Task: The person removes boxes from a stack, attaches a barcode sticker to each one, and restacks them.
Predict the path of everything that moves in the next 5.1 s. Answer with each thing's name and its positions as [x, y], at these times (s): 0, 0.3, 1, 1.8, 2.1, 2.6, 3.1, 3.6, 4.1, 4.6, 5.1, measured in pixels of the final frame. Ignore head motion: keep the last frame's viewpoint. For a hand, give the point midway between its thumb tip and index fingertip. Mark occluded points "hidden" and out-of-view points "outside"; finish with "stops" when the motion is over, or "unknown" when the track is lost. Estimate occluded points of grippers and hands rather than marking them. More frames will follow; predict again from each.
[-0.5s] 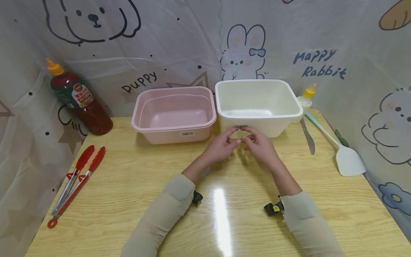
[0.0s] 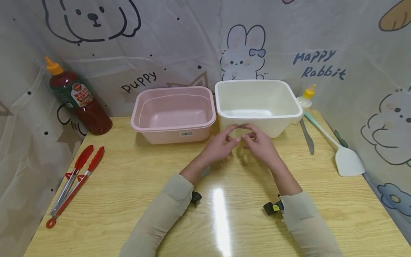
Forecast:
white plastic box: [258, 107] [258, 107] [258, 107] [258, 107] [258, 107] [258, 107] [258, 107] [256, 109] [256, 109] [261, 105] [272, 86]
pink plastic box: [174, 115] [174, 115] [174, 115] [174, 115] [174, 115] [174, 115] [175, 115] [176, 116] [176, 115] [176, 115] [189, 115]
left hand: [237, 131] [235, 133] [236, 131] [169, 134] [143, 124] [142, 113] [150, 113] [151, 115] [151, 115] [151, 114] [167, 115]
right hand: [241, 131] [243, 133] [243, 131] [298, 115] [301, 109] [288, 107] [282, 103] [287, 99] [289, 100] [296, 96] [313, 76]

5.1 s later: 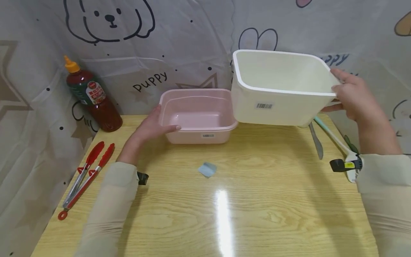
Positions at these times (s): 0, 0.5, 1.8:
white plastic box: [283, 88] [251, 83] [217, 99]
pink plastic box: [198, 116] [212, 124] [218, 132]
left hand: [177, 115] [191, 116] [194, 117]
right hand: [326, 79] [290, 74] [257, 94]

